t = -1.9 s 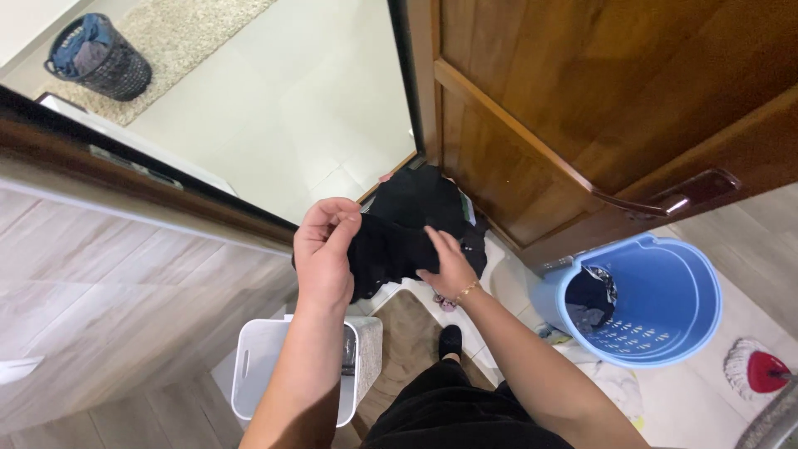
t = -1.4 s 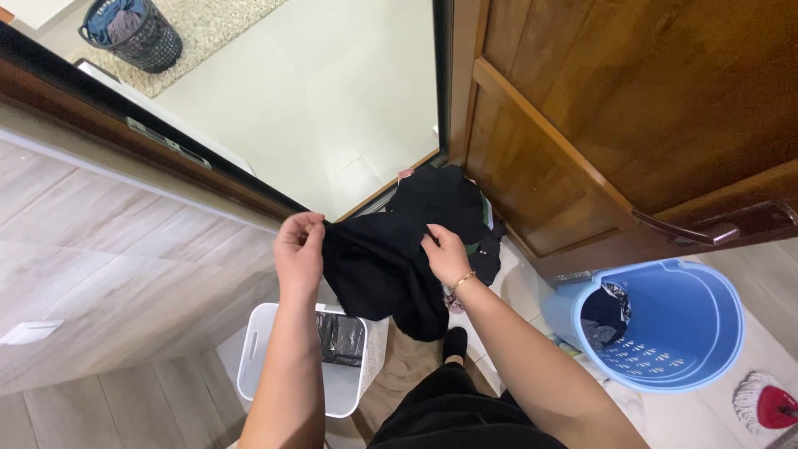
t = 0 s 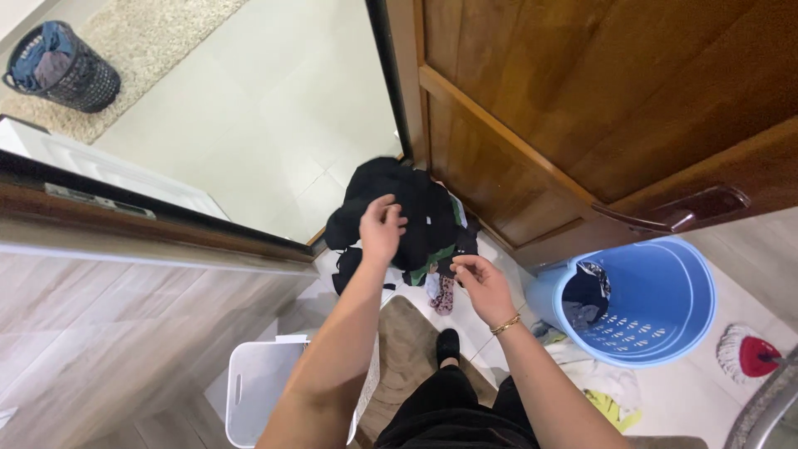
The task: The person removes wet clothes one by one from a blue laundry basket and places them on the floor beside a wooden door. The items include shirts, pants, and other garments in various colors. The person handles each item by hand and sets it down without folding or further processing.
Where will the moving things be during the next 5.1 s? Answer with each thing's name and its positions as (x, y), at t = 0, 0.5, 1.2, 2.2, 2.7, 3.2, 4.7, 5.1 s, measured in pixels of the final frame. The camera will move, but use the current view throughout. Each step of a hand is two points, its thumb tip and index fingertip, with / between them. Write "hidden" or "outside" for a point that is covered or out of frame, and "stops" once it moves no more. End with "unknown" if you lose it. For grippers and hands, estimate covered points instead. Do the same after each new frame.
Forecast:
black garment: (374, 206) (315, 291) stops
gray sock: (583, 314) (583, 314) (583, 314) (583, 314) (583, 314) (579, 320) (555, 324) (551, 319)
left hand: (395, 208)/(394, 197) (465, 265)/(468, 259) (549, 340)/(550, 332) (597, 353)/(592, 347) (565, 321)/(561, 316) (575, 323)/(571, 308) (567, 324)/(566, 318) (579, 327)/(573, 318)
right hand: (459, 270)/(454, 258) (522, 283)/(520, 273) (602, 367)/(600, 353) (650, 388)/(647, 378) (629, 367)/(623, 358) (632, 359)/(626, 351) (630, 362)/(623, 353) (651, 372)/(643, 361)

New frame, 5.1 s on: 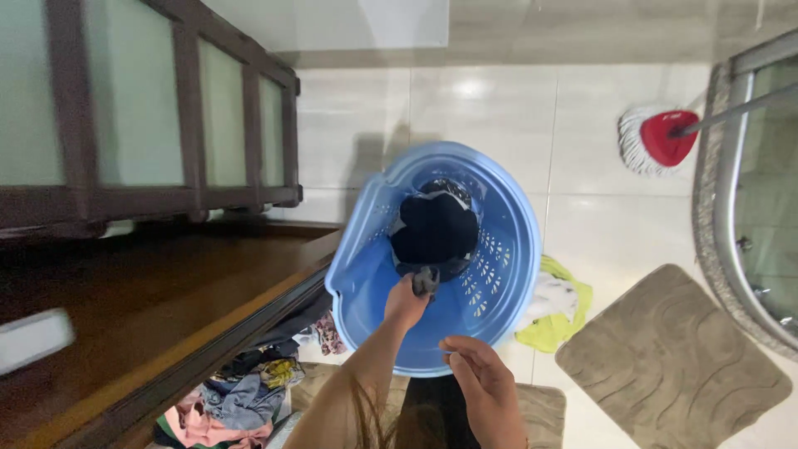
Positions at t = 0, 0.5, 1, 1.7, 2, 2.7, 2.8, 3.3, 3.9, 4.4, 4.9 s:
gray sock: (425, 279) (400, 300) (327, 329) (252, 356) (230, 371) (225, 348) stops
left hand: (427, 291)/(419, 282) (403, 336)/(391, 325) (289, 414)/(283, 394) outside/(167, 448) outside outside (149, 440)/(153, 429) outside/(220, 432) (373, 422)/(370, 401) (437, 358)/(430, 342) (438, 306)/(434, 300)
right hand: (456, 357)/(446, 342) (444, 417)/(431, 402) outside/(374, 437) outside outside outside outside outside outside (503, 440)/(495, 421) (479, 365)/(472, 350)

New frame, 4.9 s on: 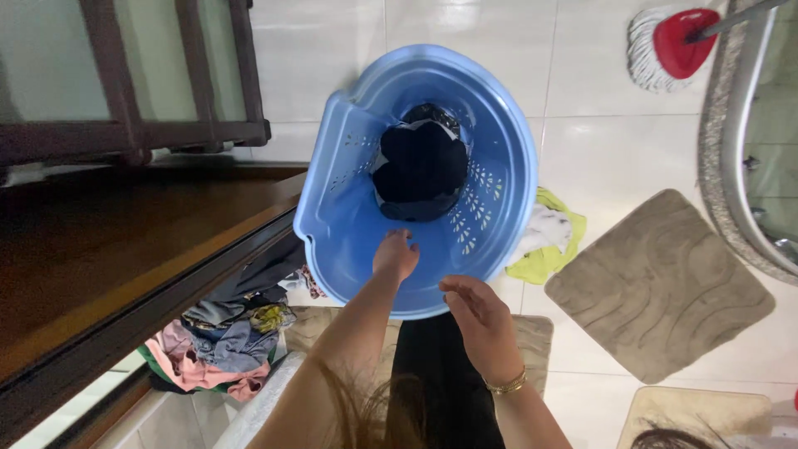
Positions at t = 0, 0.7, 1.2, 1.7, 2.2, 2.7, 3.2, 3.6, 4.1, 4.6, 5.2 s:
gray sock: (418, 210) (426, 214) (430, 220) (430, 218) (416, 249) (402, 254) (344, 277) (319, 305) (252, 311) (213, 322) (223, 311)
left hand: (414, 243)/(410, 237) (423, 224)/(422, 207) (427, 228)/(430, 227) (419, 220)/(420, 218) (405, 243)/(404, 241) (375, 270)/(371, 261) (275, 358)/(281, 356) (214, 406)/(218, 399) outside (109, 444)/(117, 439) (56, 446)/(60, 441)
right hand: (451, 296)/(444, 280) (432, 272)/(424, 261) (435, 280)/(426, 268) (437, 278)/(429, 269) (443, 302)/(433, 290) (424, 383)/(407, 366) outside/(381, 423) outside/(277, 415) outside outside outside

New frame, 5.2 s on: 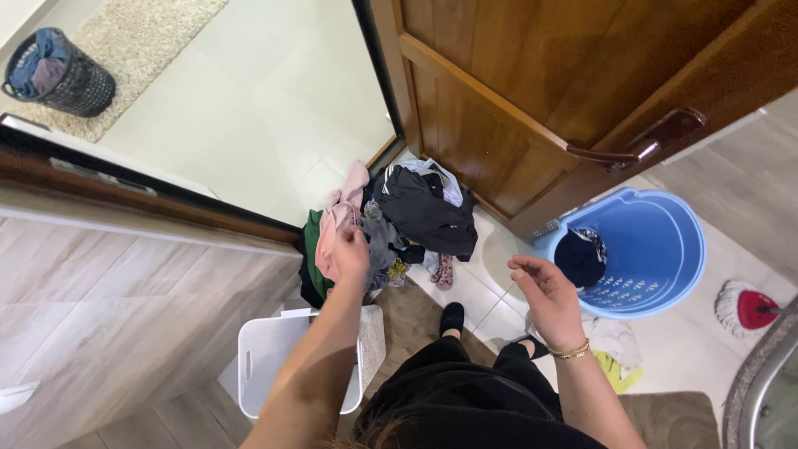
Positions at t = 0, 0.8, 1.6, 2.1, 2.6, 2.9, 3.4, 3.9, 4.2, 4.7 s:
black sock: (561, 272) (561, 272) (561, 272) (561, 272) (561, 272) (561, 272) (560, 277) (571, 274) (587, 273) (624, 280)
left hand: (357, 231)/(358, 231) (521, 297)/(521, 293) (611, 320)/(604, 317) (602, 301)/(599, 302) (578, 287)/(574, 285) (570, 288)/(567, 281) (571, 290)/(564, 278) (572, 289)/(571, 288) (579, 289)/(583, 291) (598, 289)/(601, 289)
right hand: (518, 273)/(516, 257) (623, 345)/(623, 327) (680, 385)/(681, 369) (665, 341)/(662, 333) (636, 314)/(633, 306) (631, 310)/(629, 302) (626, 315)/(620, 308) (640, 312)/(633, 304) (658, 314)/(654, 305) (681, 338)/(674, 328)

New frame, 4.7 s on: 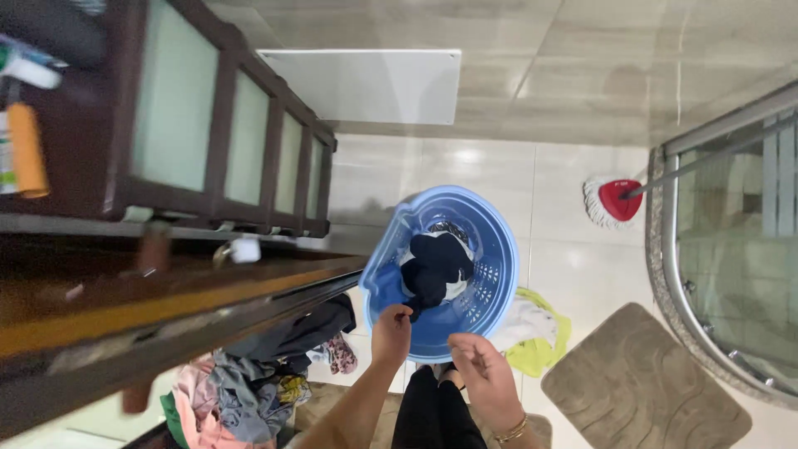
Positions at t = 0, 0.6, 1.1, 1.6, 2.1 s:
black sock: (424, 286) (342, 346) (221, 381) (132, 399) hidden
left hand: (403, 316)/(410, 311) (324, 377)/(331, 369) (213, 395)/(218, 387) (109, 416)/(111, 406) (165, 428)/(174, 412)
right hand: (455, 351)/(450, 339) (410, 392)/(403, 375) (307, 401)/(303, 385) (256, 410)/(250, 390) (259, 409)/(262, 387)

